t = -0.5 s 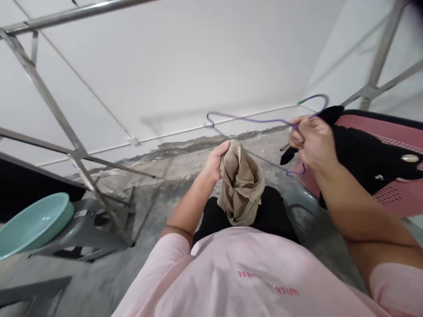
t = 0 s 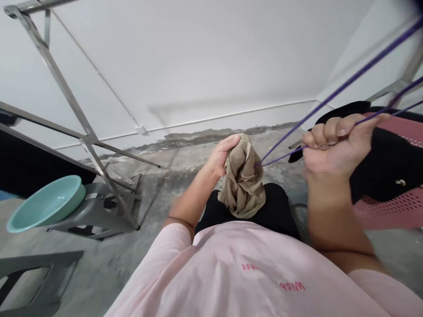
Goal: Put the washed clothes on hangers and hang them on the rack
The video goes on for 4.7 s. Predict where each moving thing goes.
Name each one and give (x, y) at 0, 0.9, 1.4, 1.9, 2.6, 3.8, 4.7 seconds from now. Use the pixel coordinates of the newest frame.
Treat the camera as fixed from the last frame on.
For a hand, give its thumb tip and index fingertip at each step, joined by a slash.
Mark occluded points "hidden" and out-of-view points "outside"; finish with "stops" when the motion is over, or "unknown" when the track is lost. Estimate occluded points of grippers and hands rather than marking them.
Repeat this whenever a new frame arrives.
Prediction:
beige button-up shirt: (243, 179) (246, 178) (242, 184) (259, 189) (258, 186) (256, 183) (253, 178)
purple wire hanger: (344, 101) (273, 166) (261, 167) (277, 166) (284, 167) (270, 155) (249, 147)
left hand: (244, 135)/(244, 139) (214, 142)/(212, 149) (204, 146)/(202, 153) (231, 156)/(233, 148) (210, 149)/(213, 154) (222, 157)/(221, 157) (215, 154)/(214, 154)
right hand: (393, 107)/(341, 138) (289, 168)/(283, 173) (276, 169)/(280, 178) (279, 166)/(281, 173) (290, 167)/(292, 175) (288, 167)/(291, 170) (296, 167)/(294, 161)

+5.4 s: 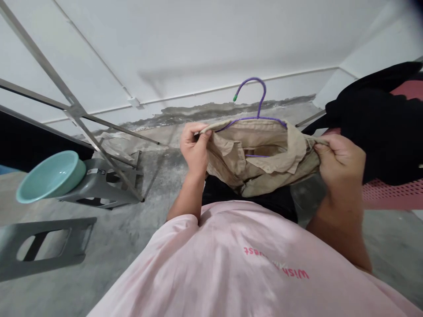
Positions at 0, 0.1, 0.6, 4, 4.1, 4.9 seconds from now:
beige button-up shirt: (258, 158) (257, 158) (250, 151) (144, 100) stops
purple wire hanger: (256, 118) (254, 117) (241, 105) hidden hidden hidden
left hand: (211, 129)/(209, 129) (212, 130)/(209, 131) (257, 146)/(262, 137) (240, 176)/(239, 177) stops
right hand: (315, 146)/(308, 145) (316, 145)/(309, 143) (293, 148)/(290, 146) outside unknown

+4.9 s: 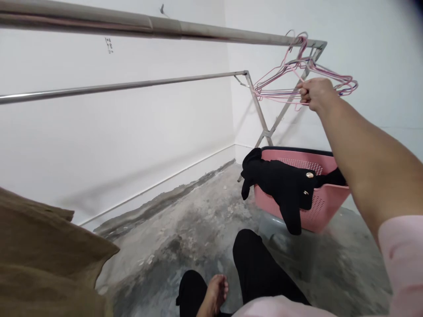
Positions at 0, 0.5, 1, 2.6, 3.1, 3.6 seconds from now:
pink wire hanger: (288, 77) (269, 97) (285, 193) (343, 219) (328, 217) (306, 214)
black cardigan with gold buttons: (281, 183) (281, 183) (281, 183) hidden hidden (257, 262)
left hand: (224, 277)/(222, 282) (225, 277)/(223, 281) (222, 254)/(224, 256) unknown
right hand: (303, 85)/(297, 93) (294, 112)/(291, 111) (285, 199)/(281, 197) (329, 231)/(318, 222) unknown

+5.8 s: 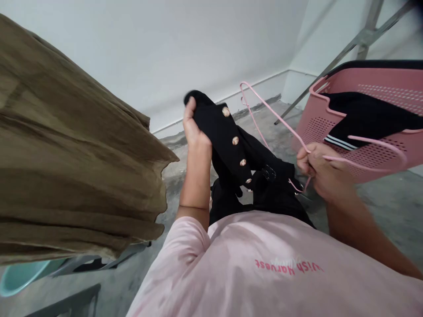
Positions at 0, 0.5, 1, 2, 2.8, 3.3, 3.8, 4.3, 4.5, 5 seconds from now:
pink wire hanger: (291, 141) (286, 151) (279, 180) hidden (326, 108) (331, 127) (336, 144) (328, 149) (338, 148) (343, 152)
black cardigan with gold buttons: hidden hidden (205, 153) (254, 142) (271, 178) (265, 181) (266, 186) (264, 178) (264, 183) (271, 188)
right hand: (308, 150)/(300, 159) (309, 159)/(299, 163) (285, 185)/(277, 187) unknown

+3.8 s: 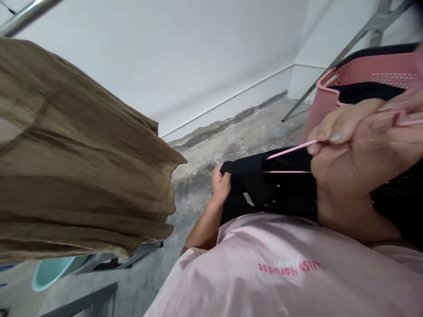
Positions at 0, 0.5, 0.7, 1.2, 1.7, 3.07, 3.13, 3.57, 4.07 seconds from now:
pink wire hanger: (344, 139) (335, 145) (347, 143) (352, 147) (303, 141) outside outside outside outside
black cardigan with gold buttons: (274, 185) (271, 176) (272, 182) (279, 187) (297, 176) (105, 137) (108, 138) (95, 146) (95, 146)
left hand: (230, 164)/(231, 166) (204, 161)/(211, 156) (218, 160)/(226, 158) (254, 170)/(248, 163) (237, 151)/(239, 151) outside outside (249, 158)/(252, 158) (249, 182)/(248, 184)
right hand: (374, 108)/(362, 117) (325, 139)/(335, 136) (356, 136)/(359, 129) (346, 144)/(354, 137) (261, 156)/(260, 148) (244, 183)/(237, 186) (243, 184)/(237, 186) (249, 181)/(242, 184) (278, 159)/(270, 155)

